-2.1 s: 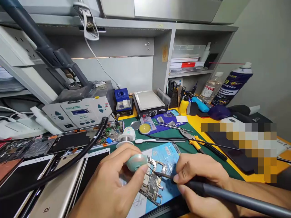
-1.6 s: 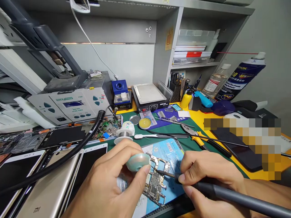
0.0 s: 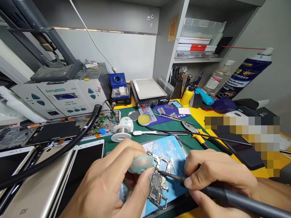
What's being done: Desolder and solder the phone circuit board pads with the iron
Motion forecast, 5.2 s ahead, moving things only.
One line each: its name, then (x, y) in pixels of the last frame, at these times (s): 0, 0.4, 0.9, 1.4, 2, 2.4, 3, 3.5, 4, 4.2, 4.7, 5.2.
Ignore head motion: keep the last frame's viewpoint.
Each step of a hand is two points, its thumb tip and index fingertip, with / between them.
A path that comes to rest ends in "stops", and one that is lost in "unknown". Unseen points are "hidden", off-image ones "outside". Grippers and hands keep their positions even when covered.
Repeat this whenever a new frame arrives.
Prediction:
dark grey soldering iron: (223, 196) (223, 195) (226, 191) (220, 151) (219, 134) (226, 129) (231, 129) (232, 131) (216, 140) (212, 151) (219, 166) (217, 167)
green desoldering wick spool with pink label: (141, 164) (144, 168) (139, 160) (127, 148) (137, 163) (129, 148) (125, 147) (132, 160) (131, 157) (132, 157) (135, 158) (137, 159)
left hand: (143, 165)/(146, 176) (144, 168)/(149, 176) (142, 162)/(151, 168) (144, 148)/(139, 156) (131, 165)/(159, 168) (132, 156)/(136, 146) (140, 151)/(122, 159) (152, 158)/(141, 165) (148, 155)/(138, 162) (148, 154)/(138, 161) (148, 154)/(140, 161) (148, 156)/(143, 162)
right hand: (190, 183)/(192, 196) (191, 184)/(193, 195) (195, 181)/(197, 194) (183, 155)/(190, 161) (199, 129)/(200, 141) (208, 122)/(206, 133) (210, 122)/(206, 135) (206, 128)/(205, 136) (191, 143)/(195, 149) (183, 157)/(187, 154) (184, 170)/(187, 174) (189, 169)/(190, 177)

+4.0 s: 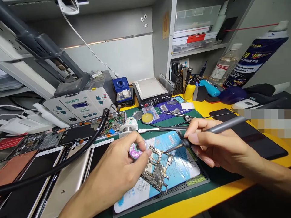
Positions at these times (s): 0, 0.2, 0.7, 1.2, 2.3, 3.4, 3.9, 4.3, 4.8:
dark grey soldering iron: (209, 133) (207, 143) (215, 157) (211, 157) (205, 137) (212, 154) (212, 154) (213, 154) (215, 152)
green desoldering wick spool with pink label: (135, 151) (136, 152) (139, 152) (141, 153) (142, 154) (143, 153) stops
left hand: (150, 149)/(141, 156) (150, 149)/(142, 155) (151, 149)/(143, 155) (150, 150)/(146, 155) (150, 151)/(147, 156) (151, 153)/(147, 158) (150, 153)/(145, 157) (152, 150)/(145, 155) (154, 154)/(148, 155)
right hand: (185, 137)/(191, 142) (181, 149)/(184, 147) (183, 161)/(185, 165) (187, 160)/(186, 167) (178, 139)/(182, 146) (189, 160)/(187, 163) (187, 160)/(185, 163) (187, 160)/(186, 162) (187, 157)/(186, 159)

